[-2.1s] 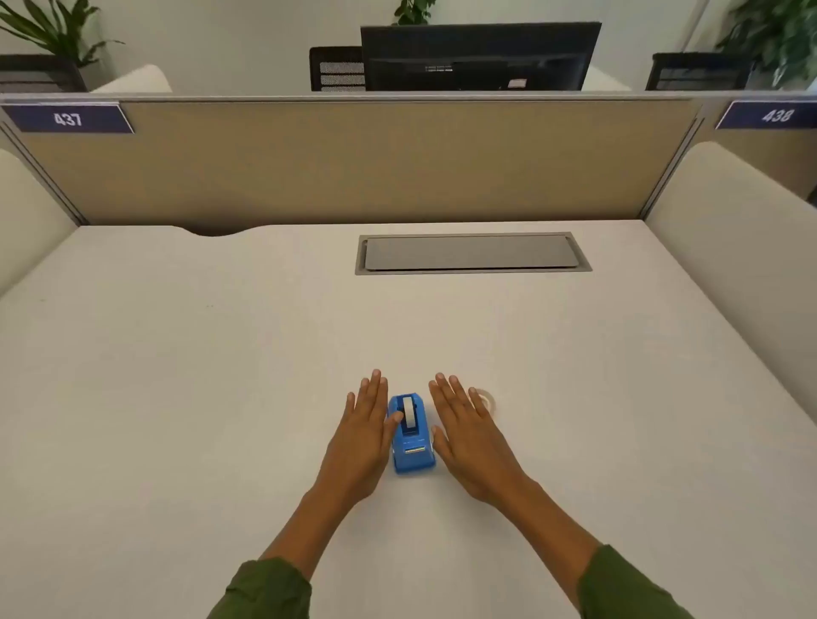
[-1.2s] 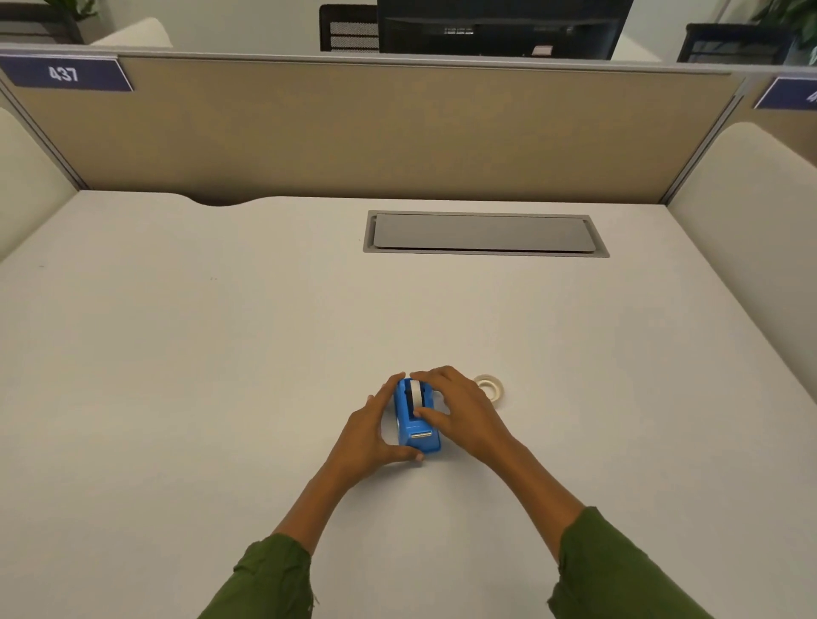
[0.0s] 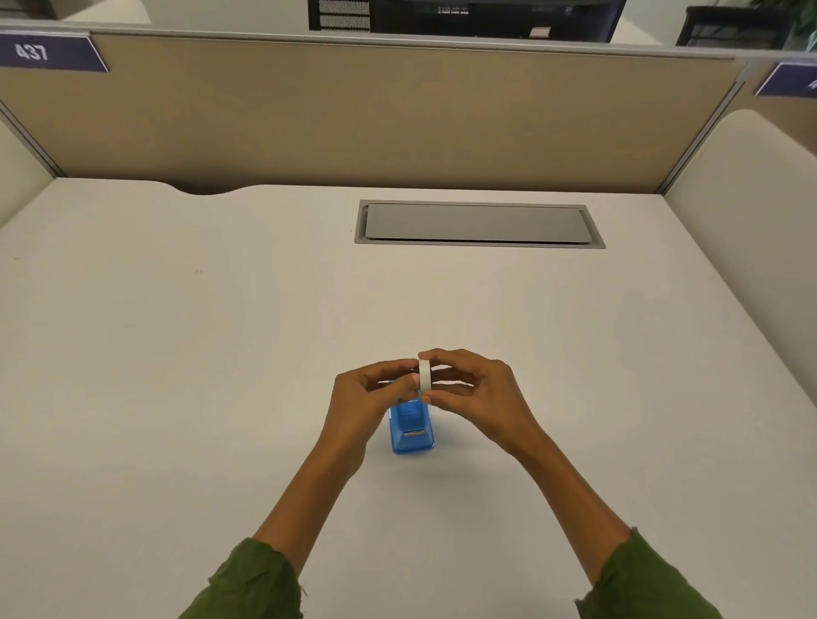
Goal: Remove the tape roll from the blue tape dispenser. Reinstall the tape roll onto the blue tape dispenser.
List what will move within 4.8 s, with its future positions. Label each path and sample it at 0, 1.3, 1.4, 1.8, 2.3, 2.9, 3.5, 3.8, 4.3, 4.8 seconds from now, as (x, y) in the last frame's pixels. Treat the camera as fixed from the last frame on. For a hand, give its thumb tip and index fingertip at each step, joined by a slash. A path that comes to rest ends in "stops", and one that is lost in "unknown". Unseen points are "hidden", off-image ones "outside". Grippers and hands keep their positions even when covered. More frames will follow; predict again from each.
small white tape roll: (425, 375) (441, 336) (435, 331) (408, 335) stops
larger clear tape roll: (482, 385) (482, 385) (482, 385) (482, 385) (482, 385) (480, 385) (462, 384) (461, 377) (448, 386) (430, 401)
black plastic spindle: (417, 375) (411, 372) (408, 373) (396, 362) (402, 367) (418, 374) (428, 377) (436, 380) (437, 384) (428, 399)
left hand: (414, 376)/(415, 363) (402, 372)/(406, 355) (400, 372)/(406, 358) (403, 378)/(397, 354) (408, 380)/(404, 357) (421, 389)/(418, 364) (431, 390)/(425, 367) (435, 394)/(428, 368) (441, 397)/(434, 376) (419, 410)/(417, 387)
right hand: (421, 397)/(421, 356) (430, 353)/(447, 329) (422, 345)/(437, 327) (401, 349)/(410, 326) (409, 354)/(414, 324) (461, 396)/(473, 364) (462, 411)/(458, 361) (457, 398)/(464, 354) (444, 415)/(448, 361) (428, 427)/(428, 377)

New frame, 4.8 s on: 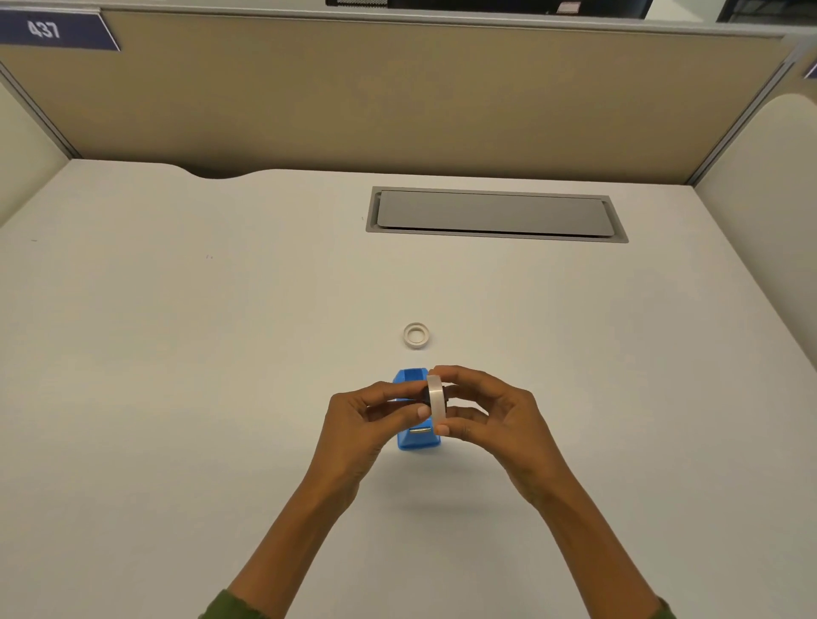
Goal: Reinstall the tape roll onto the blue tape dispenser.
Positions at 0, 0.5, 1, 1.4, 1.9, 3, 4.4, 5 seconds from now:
larger clear tape roll: (437, 402) (418, 415) (424, 425) (417, 417) (411, 384) stops
black plastic spindle: (435, 399) (424, 415) (421, 423) (414, 417) hidden (418, 388) stops
left hand: (426, 410)/(425, 386) (413, 426)/(415, 401) (422, 437)/(413, 403) (409, 426)/(410, 385) (423, 436)/(392, 365) (423, 437)/(397, 371) (418, 404)/(404, 362) (418, 397)/(408, 360)
right hand: (434, 428)/(436, 376) (431, 433)/(427, 399) (435, 435)/(430, 408) (428, 425)/(422, 401) (418, 388)/(418, 368) (422, 385)/(426, 361) (415, 386)/(415, 363) (411, 394)/(409, 363)

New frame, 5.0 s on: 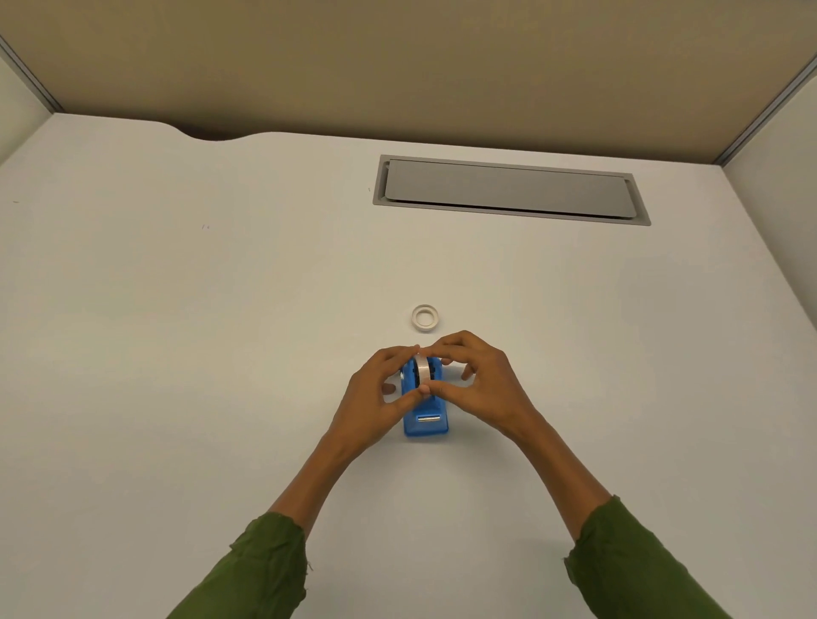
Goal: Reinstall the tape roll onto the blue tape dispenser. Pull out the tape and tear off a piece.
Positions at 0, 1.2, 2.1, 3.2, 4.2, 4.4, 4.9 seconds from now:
left hand: (428, 384)/(417, 345) (432, 392)/(416, 343) (429, 433)/(408, 349) (428, 430)/(407, 352) (430, 423)/(399, 353) (395, 395)/(393, 380) (403, 389)/(401, 389)
right hand: (420, 382)/(419, 349) (432, 381)/(433, 370) (425, 395)/(429, 396) (443, 415)/(436, 413) (469, 404)/(460, 392) (453, 403)/(438, 389) (441, 400)/(431, 389)

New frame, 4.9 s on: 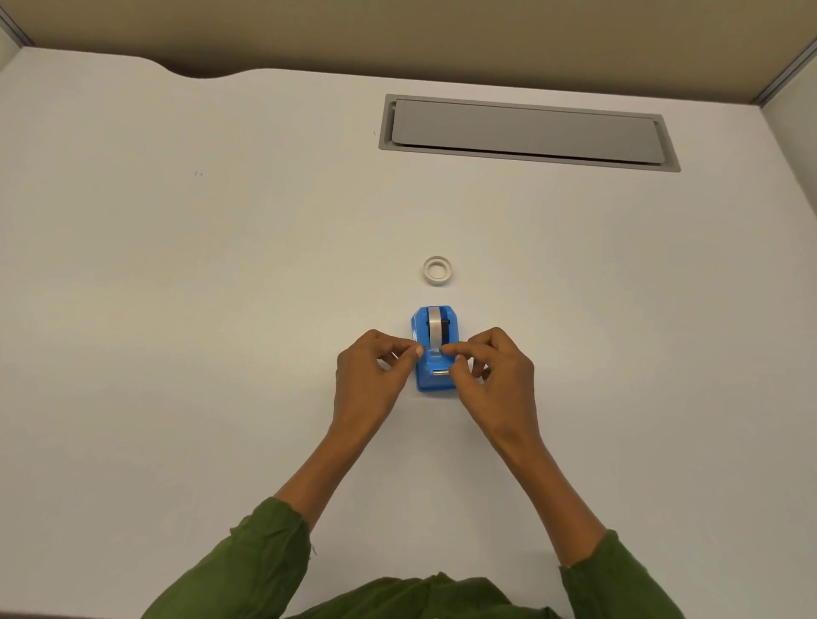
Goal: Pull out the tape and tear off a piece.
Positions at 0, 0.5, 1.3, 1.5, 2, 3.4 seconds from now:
left hand: (416, 343)/(414, 343) (426, 348)/(425, 346) (433, 357)/(435, 347) (435, 357)/(436, 347) (443, 387)/(417, 312) (445, 390)/(424, 298)
right hand: (457, 354)/(446, 343) (454, 359)/(441, 349) (440, 358)/(446, 351) (441, 363)/(448, 352) (451, 370)/(453, 367) (450, 377)/(449, 384)

